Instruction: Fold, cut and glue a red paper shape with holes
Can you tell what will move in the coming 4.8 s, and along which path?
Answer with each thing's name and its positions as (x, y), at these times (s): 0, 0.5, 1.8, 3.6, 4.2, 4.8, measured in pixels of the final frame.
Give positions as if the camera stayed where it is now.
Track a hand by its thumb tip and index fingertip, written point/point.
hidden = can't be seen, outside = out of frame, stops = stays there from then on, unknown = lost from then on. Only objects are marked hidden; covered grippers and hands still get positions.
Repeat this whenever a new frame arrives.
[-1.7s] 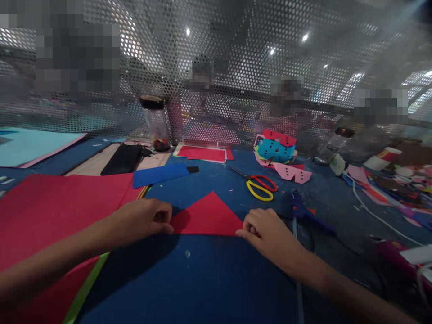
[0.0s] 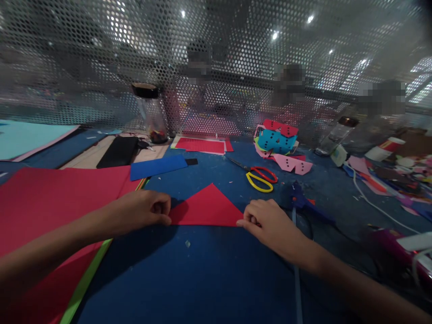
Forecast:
left hand: (172, 219)/(162, 220) (172, 220)/(163, 219) (171, 219)/(163, 220) (167, 217)/(161, 219) (197, 219)/(185, 224) (195, 220)/(191, 222)
right hand: (239, 219)/(249, 226) (240, 220)/(249, 226) (241, 221)/(251, 225) (232, 223)/(234, 226) (231, 222)/(236, 226) (233, 220)/(239, 223)

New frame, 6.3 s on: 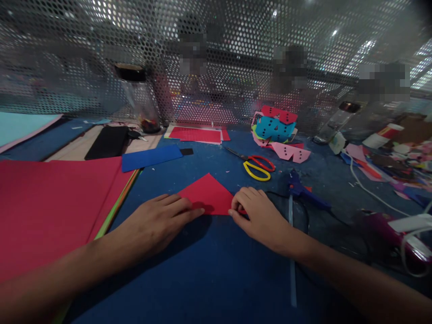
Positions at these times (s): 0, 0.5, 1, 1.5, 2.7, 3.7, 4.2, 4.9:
left hand: (189, 217)/(206, 211) (189, 223)/(207, 213) (194, 225)/(208, 213) (196, 226)/(212, 214) (200, 230)/(215, 216) (202, 233)/(214, 218) (202, 232)/(217, 215) (200, 232)/(217, 215)
right hand: (233, 209)/(236, 212) (234, 209)/(237, 212) (240, 210)/(240, 212) (246, 210)/(241, 212) (226, 211)/(228, 211) (223, 209)/(222, 209) (236, 210)/(235, 212) (256, 212)/(251, 212)

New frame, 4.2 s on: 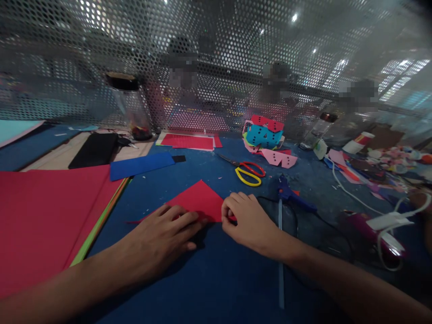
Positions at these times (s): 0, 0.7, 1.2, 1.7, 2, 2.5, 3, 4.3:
left hand: (194, 241)/(210, 222) (193, 241)/(210, 222) (193, 240)/(209, 222) (193, 243)/(205, 223) (182, 247)/(191, 227) (175, 251)/(182, 226) (151, 248)/(153, 231) (175, 225)/(180, 227)
right hand: (228, 216)/(227, 218) (248, 217)/(244, 217) (227, 218)/(227, 219) (222, 218)/(223, 221) (224, 218)/(225, 222) (224, 218)/(225, 222) (225, 217)/(226, 222) (221, 220)/(223, 220)

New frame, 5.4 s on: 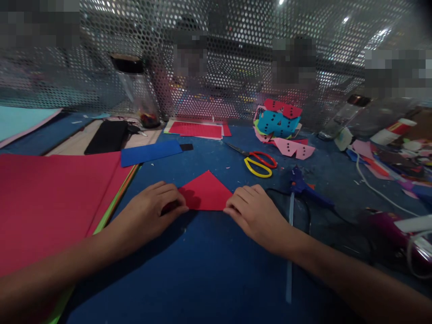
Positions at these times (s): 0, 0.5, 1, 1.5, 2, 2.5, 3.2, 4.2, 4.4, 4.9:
left hand: (189, 206)/(182, 209) (189, 203)/(177, 207) (183, 201)/(179, 204) (181, 201)/(177, 204) (175, 203)/(174, 202) (165, 202)/(169, 203) (158, 198)/(167, 206) (188, 203)/(184, 206) (188, 205)/(183, 208) (192, 204)/(184, 206)
right hand: (227, 209)/(230, 211) (227, 204)/(236, 207) (231, 203)/(237, 205) (235, 204)/(236, 205) (240, 205)/(235, 205) (244, 207)/(235, 203) (248, 207)/(236, 204) (248, 208)/(236, 204) (233, 205)/(229, 205) (222, 206)/(228, 208)

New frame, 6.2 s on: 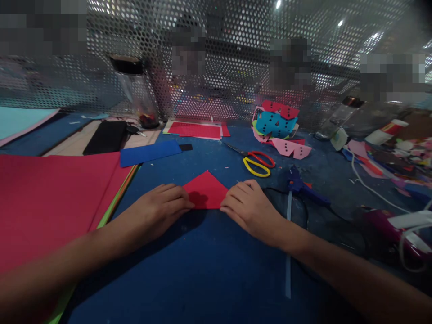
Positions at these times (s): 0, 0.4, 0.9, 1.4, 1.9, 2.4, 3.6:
left hand: (187, 210)/(195, 209) (185, 212)/(193, 213) (187, 210)/(190, 210) (188, 205)/(188, 204) (188, 200)/(183, 200) (182, 202)/(198, 202) (199, 222)/(211, 206)
right hand: (224, 208)/(224, 207) (225, 207)/(225, 207) (224, 206)/(224, 206) (223, 205)/(228, 205) (225, 199)/(231, 201) (229, 198)/(232, 200) (226, 204)/(217, 201)

